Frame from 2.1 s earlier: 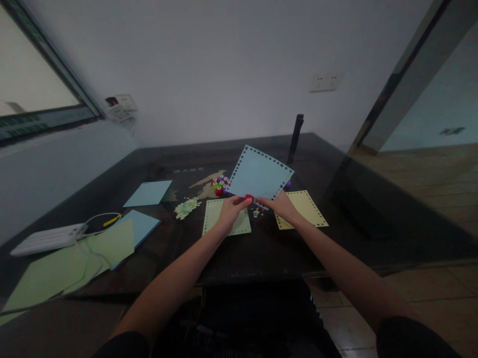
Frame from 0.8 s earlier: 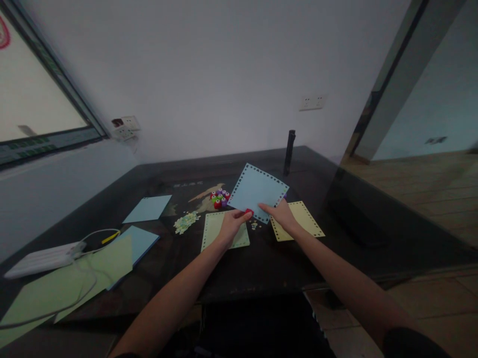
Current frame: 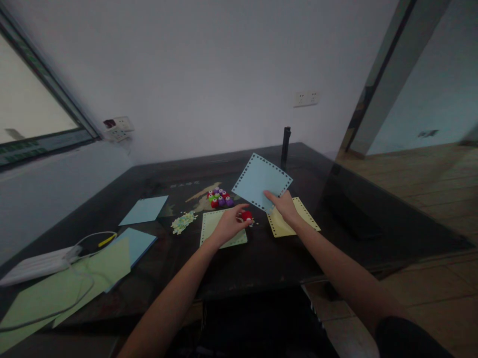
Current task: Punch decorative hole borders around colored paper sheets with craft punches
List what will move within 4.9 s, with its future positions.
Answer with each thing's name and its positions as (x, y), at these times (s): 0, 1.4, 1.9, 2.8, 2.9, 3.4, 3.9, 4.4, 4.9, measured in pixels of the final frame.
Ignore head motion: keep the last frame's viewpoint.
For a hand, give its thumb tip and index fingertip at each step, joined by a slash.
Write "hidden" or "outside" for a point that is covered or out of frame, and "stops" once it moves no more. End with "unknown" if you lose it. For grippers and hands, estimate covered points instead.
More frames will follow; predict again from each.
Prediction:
blue paper sheet with punched border: (261, 182) (287, 185) (291, 206) (293, 205) (292, 204) (294, 202) (292, 212) stops
red craft punch: (246, 217) (243, 208) (248, 206) (263, 189) stops
left hand: (251, 221)/(249, 206) (244, 208)/(248, 205) (254, 209)/(253, 206) (261, 190)/(261, 187) (259, 192)/(260, 190) (278, 223)/(272, 213) (283, 239)/(279, 223) (281, 236)/(281, 224) (279, 236)/(280, 224)
right hand: (264, 191)/(267, 183) (294, 188)/(293, 187) (296, 211)/(293, 200) (300, 202)/(296, 197) (299, 202)/(296, 196) (301, 200)/(298, 194) (297, 208)/(294, 203) (301, 203)/(299, 203) (301, 202)/(299, 203)

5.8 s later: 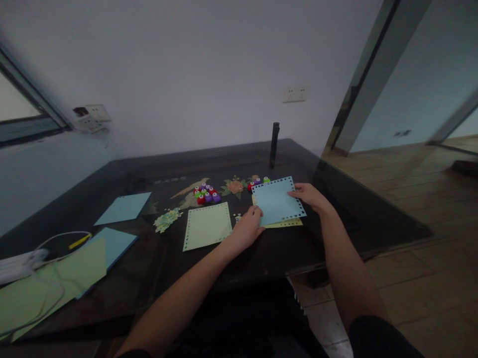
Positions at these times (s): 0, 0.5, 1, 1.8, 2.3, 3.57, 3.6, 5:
blue paper sheet with punched border: (278, 201) (277, 206) (276, 210) stops
left hand: (263, 229)/(264, 219) (262, 228)/(263, 219) (263, 228)/(263, 222) (262, 227)/(268, 224) (240, 216)/(244, 210) (207, 219)/(203, 208) (207, 219)/(203, 208) (194, 202)/(192, 203)
right hand: (289, 194)/(286, 193) (286, 200)/(284, 199) (290, 196)/(293, 197) (258, 195)/(257, 195) (245, 194)/(243, 194) (221, 213)/(223, 205) (221, 213)/(223, 204) (219, 204)/(218, 200)

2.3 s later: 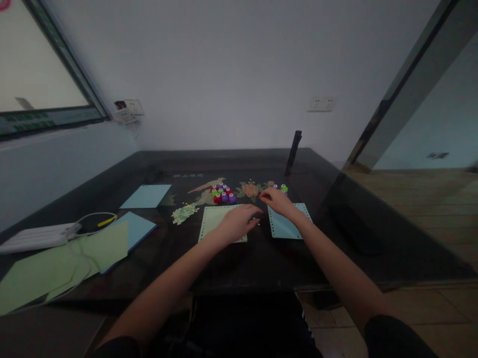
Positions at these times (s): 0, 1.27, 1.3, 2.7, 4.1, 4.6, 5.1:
light green paper sheet with punched border: (223, 224) (223, 224) (223, 224) (223, 220) (198, 183) (201, 184) (204, 180)
left hand: (257, 221)/(261, 215) (222, 219)/(218, 207) (221, 219)/(218, 207) (212, 201)/(210, 201) (201, 191)/(203, 188) (211, 197)/(209, 191) (212, 197)/(210, 193)
right hand: (262, 199)/(260, 200) (236, 215)/(238, 207) (236, 215)/(238, 207) (236, 206)/(235, 201) unknown

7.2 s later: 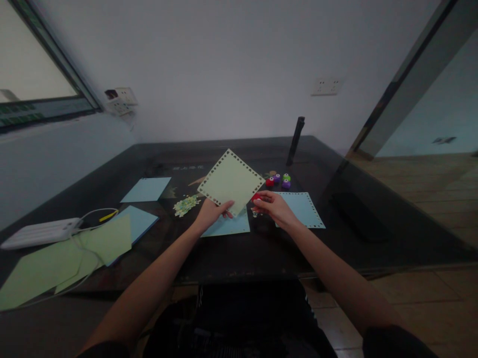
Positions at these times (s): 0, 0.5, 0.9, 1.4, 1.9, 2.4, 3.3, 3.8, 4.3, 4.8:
left hand: (234, 203)/(232, 204) (236, 206)/(235, 207) (238, 209)/(235, 211) (237, 209)/(234, 215) (238, 209)/(229, 221) stops

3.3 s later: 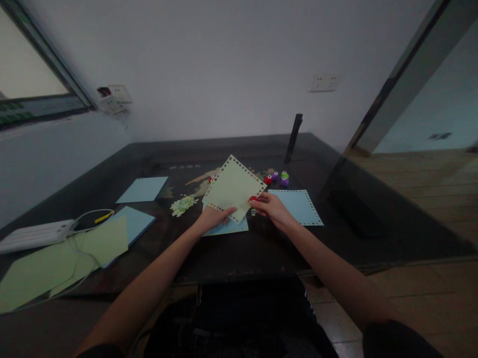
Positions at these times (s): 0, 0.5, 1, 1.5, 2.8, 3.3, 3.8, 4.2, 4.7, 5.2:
red craft punch: (253, 200) (254, 200) (254, 200) (254, 201) (257, 200) (257, 199) (257, 198) (256, 198) (264, 196) (261, 197)
right hand: (249, 203)/(252, 202) (249, 203)/(252, 201) (249, 202)/(252, 202) (249, 203)/(253, 202) (251, 201)/(256, 201) (252, 200)/(256, 200) (252, 200)/(255, 199) (255, 196)/(253, 198) (265, 185)/(256, 197) (260, 190)/(260, 200)

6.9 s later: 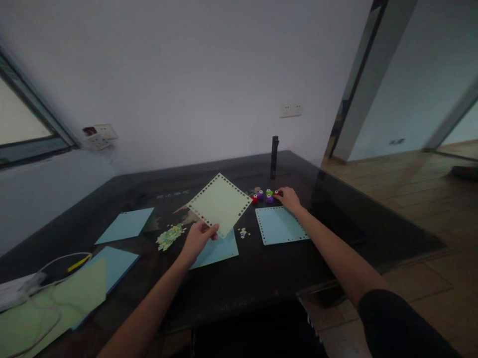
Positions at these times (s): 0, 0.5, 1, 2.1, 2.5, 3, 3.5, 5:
light green paper sheet with punched border: (220, 205) (257, 206) (281, 214) (281, 224) stops
left hand: (220, 226)/(217, 230) (246, 222)/(244, 224) (261, 217)/(257, 203) (265, 231)/(266, 225) (267, 225)/(260, 211) (271, 230)/(264, 213) (205, 224)/(208, 220) (209, 234)/(205, 222)
right hand: (275, 195)/(276, 193) (279, 192)/(276, 197) (295, 211)/(295, 204) (295, 218)/(295, 209) (298, 214)/(298, 208) (297, 215)/(295, 209) (244, 220)/(240, 214) (226, 231)/(225, 217)

